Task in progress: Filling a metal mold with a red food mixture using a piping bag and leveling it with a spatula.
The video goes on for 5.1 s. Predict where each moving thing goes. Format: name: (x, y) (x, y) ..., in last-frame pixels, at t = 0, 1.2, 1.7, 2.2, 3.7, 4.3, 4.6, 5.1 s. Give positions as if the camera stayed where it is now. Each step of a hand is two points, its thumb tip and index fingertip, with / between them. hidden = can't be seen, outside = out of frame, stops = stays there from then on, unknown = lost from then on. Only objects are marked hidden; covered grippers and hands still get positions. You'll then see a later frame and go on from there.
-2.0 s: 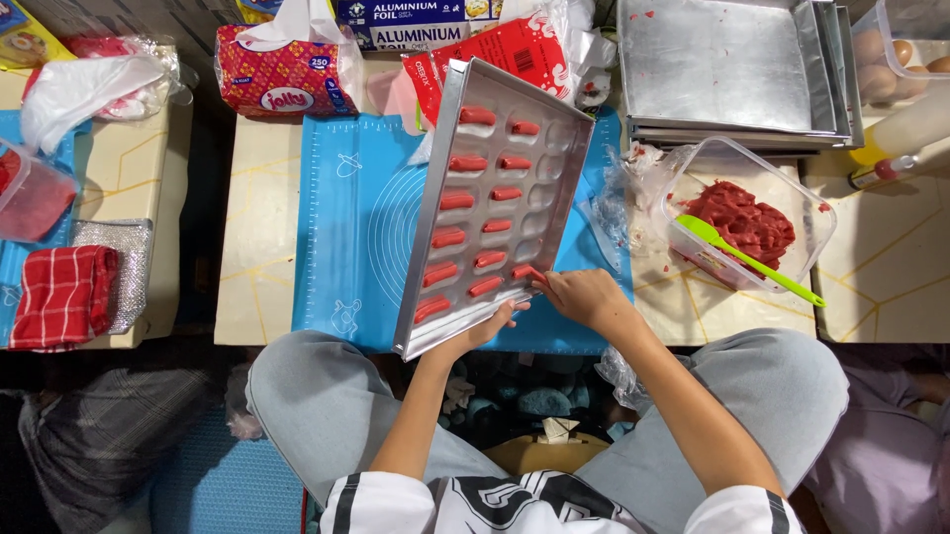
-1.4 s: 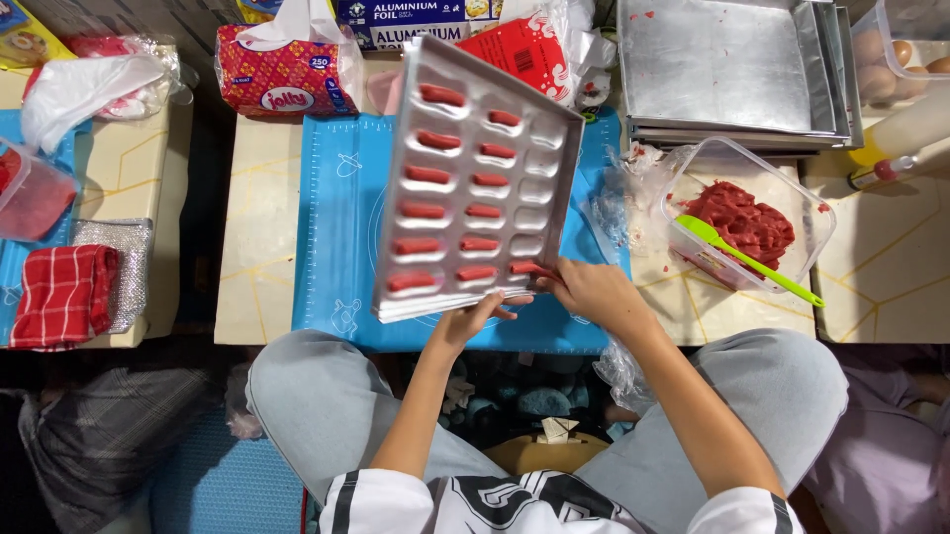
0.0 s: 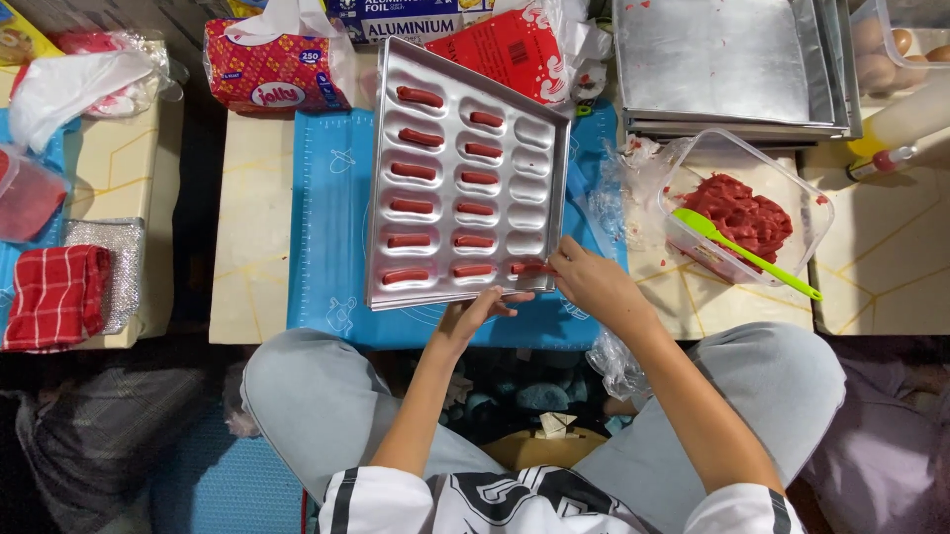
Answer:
metal mold tray with oblong cavities: (468, 181) (461, 179) (461, 177) (458, 177) (460, 177) (476, 178) (491, 181) (499, 182)
clear piping bag of red mixture: (601, 319) (620, 300) (614, 295) (604, 293) (595, 296) (595, 293) (598, 308) (598, 324)
left hand: (500, 288)/(514, 286) (492, 281)/(499, 276) (492, 281)/(500, 276) (493, 279)/(500, 272) (495, 280)/(498, 269) (499, 290)/(503, 275) (510, 296)/(520, 295) (509, 304)/(515, 276)
right hand: (558, 274)/(559, 265) (608, 240)/(595, 237) (603, 254)/(598, 228) (591, 244)/(583, 250) (591, 246)/(586, 246) (585, 237)/(580, 252) (556, 251)/(576, 259) (543, 268)/(557, 273)

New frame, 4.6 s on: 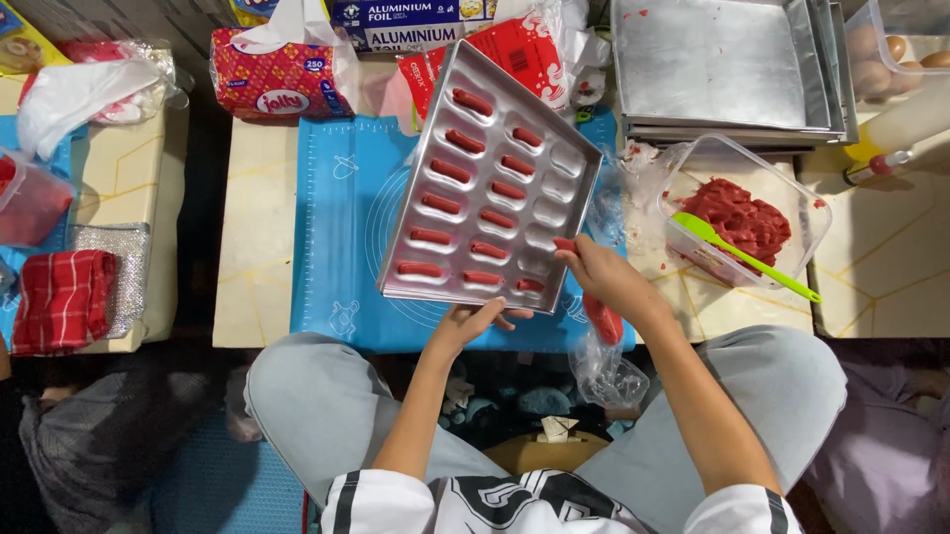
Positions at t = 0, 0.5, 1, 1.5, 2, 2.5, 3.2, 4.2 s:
left hand: (512, 298)/(522, 297) (510, 306)/(517, 279) stops
right hand: (557, 254)/(577, 261) (545, 270)/(558, 275) (546, 271)/(553, 272) (551, 271)/(555, 271) (553, 269)/(559, 271) (557, 270)/(559, 269) (558, 275)/(556, 263) (556, 263)/(558, 256)

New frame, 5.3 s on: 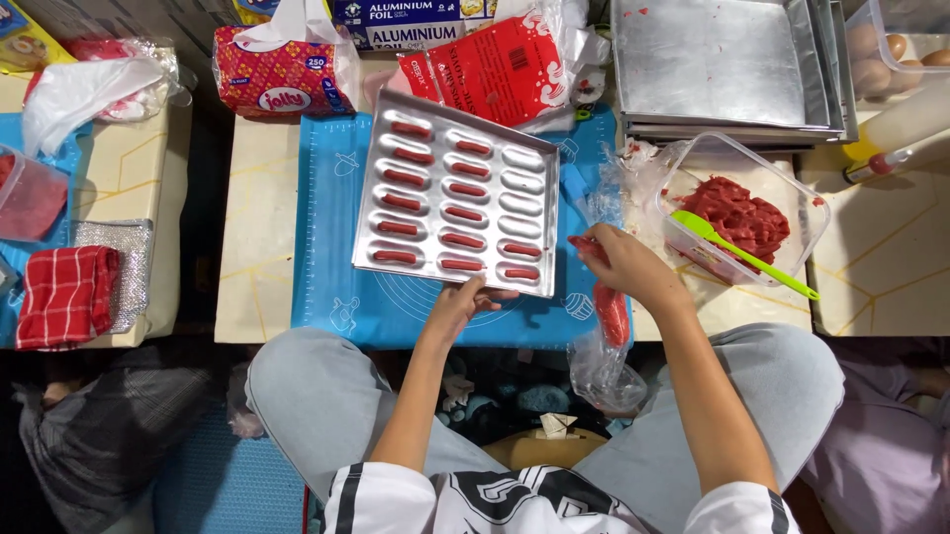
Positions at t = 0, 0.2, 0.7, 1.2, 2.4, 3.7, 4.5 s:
clear piping bag of red mixture: (609, 306) (608, 303) (606, 295) (586, 265) (560, 299) (564, 297) (584, 292)
left hand: (489, 277)/(488, 267) (471, 271)/(474, 268) (452, 264)/(466, 265) (504, 297)/(519, 300) (565, 326)/(573, 329) (566, 317)/(565, 336) (505, 276)/(534, 288)
right hand: (584, 257)/(590, 243) (595, 264)/(603, 244) (606, 260)/(614, 266) (618, 222)/(601, 222) (555, 254)/(538, 276) (586, 234)/(578, 269) (616, 221)/(603, 255)

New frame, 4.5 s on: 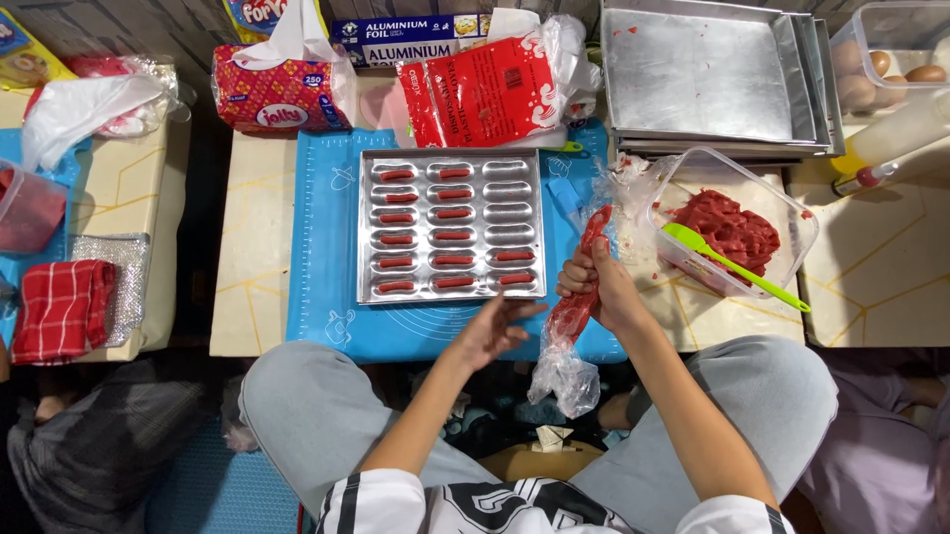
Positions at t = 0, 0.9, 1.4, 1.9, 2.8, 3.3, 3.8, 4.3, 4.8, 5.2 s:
metal mold tray with oblong cavities: (451, 225) (478, 219) (448, 182) (462, 182) (502, 198) (501, 200) (498, 198) stops
clear piping bag of red mixture: (574, 304) (584, 308) (591, 295) (614, 309) (606, 316) (605, 318) (606, 315) (609, 317) stops
left hand: (496, 288)/(526, 300) (508, 312)/(497, 321) (489, 312)/(499, 302) (502, 312)/(517, 305) (526, 328)/(544, 341) (526, 329)/(542, 338) (524, 327)/(540, 337) (522, 328)/(540, 337) (526, 326)/(532, 347) (527, 327)/(529, 350)
right hand: (605, 234)/(593, 267) (618, 234)/(600, 267) (598, 247)/(585, 263) (572, 263)/(581, 272) (561, 267)/(566, 258) (560, 269)/(563, 260) (559, 267)/(562, 263) (562, 266)/(565, 261) (564, 269)/(570, 272) (561, 267)/(588, 293)

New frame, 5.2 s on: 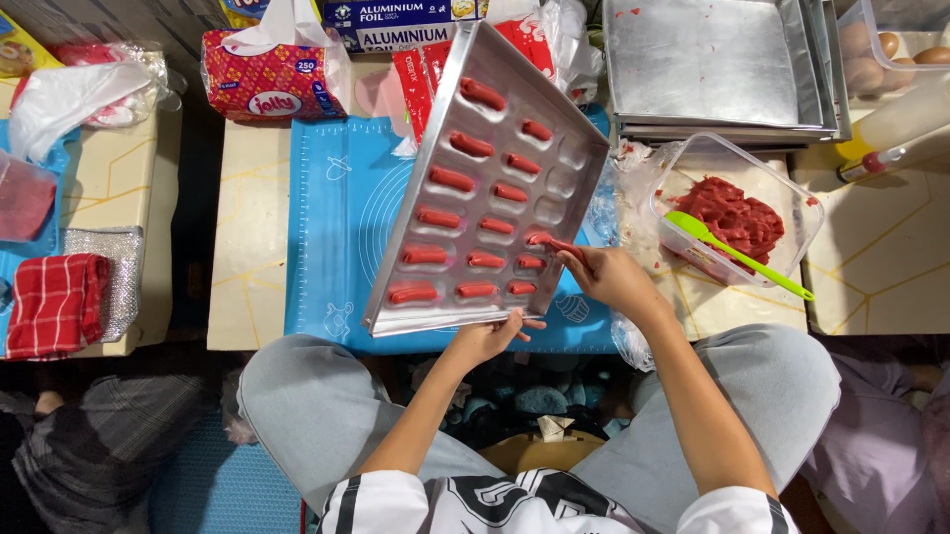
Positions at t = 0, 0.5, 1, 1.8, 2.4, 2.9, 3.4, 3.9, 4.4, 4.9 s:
metal mold tray with oblong cavities: (491, 184) (492, 184) (496, 187) (506, 194) (522, 202) (525, 202) (520, 200) (517, 198) stops
left hand: (528, 318)/(530, 341) (525, 322)/(531, 338) (537, 313)/(537, 335) (535, 322)/(543, 317) (542, 329)/(547, 326) (543, 328)/(548, 330) (538, 326)/(542, 337) (534, 325)/(544, 331) (540, 326)/(547, 320) (533, 321)/(544, 328)
right hand: (562, 256)/(590, 283) (570, 259)/(593, 284) (561, 270)/(570, 278) (599, 238)/(601, 254) (587, 245)/(599, 246) (586, 247)/(599, 246) (586, 249)/(597, 244) (590, 252)/(593, 241) (584, 249)/(592, 243) (584, 247)/(599, 257)

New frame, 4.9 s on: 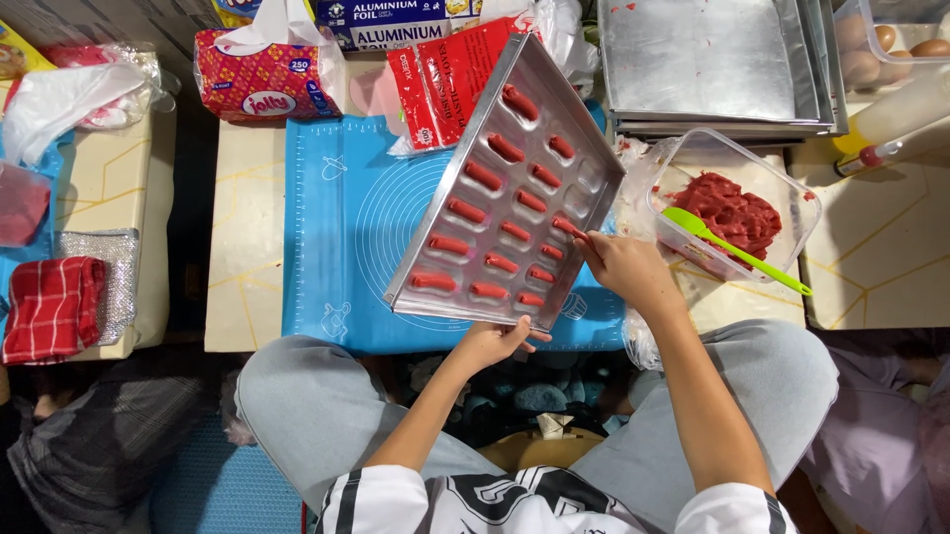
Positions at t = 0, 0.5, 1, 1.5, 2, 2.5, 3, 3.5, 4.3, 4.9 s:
metal mold tray with oblong cavities: (509, 191) (511, 194) (489, 190) (491, 187) (498, 187) (494, 186) (499, 188) (508, 196) (524, 204) (522, 203)
clear piping bag of red mixture: (631, 307) (631, 308) (637, 290) (634, 275) (628, 279) (635, 282) (636, 278) (634, 288) (636, 304) (634, 306)
left hand: (531, 318)/(542, 325) (530, 320)/(539, 328) (515, 312)/(529, 293) (519, 316)/(525, 295) (521, 317)/(527, 300) (522, 315)/(526, 301) (525, 317)/(530, 302) (524, 321)/(530, 297) (527, 327)/(535, 304) (524, 328)/(534, 305)
right hand: (581, 243)/(597, 253) (581, 243)/(600, 258) (609, 227)/(610, 228) (637, 221)/(614, 211) (622, 227)/(610, 218) (631, 223)/(623, 225) (637, 224)/(620, 224) (622, 224)/(616, 227) (600, 232)/(609, 232) (603, 236)/(602, 227)

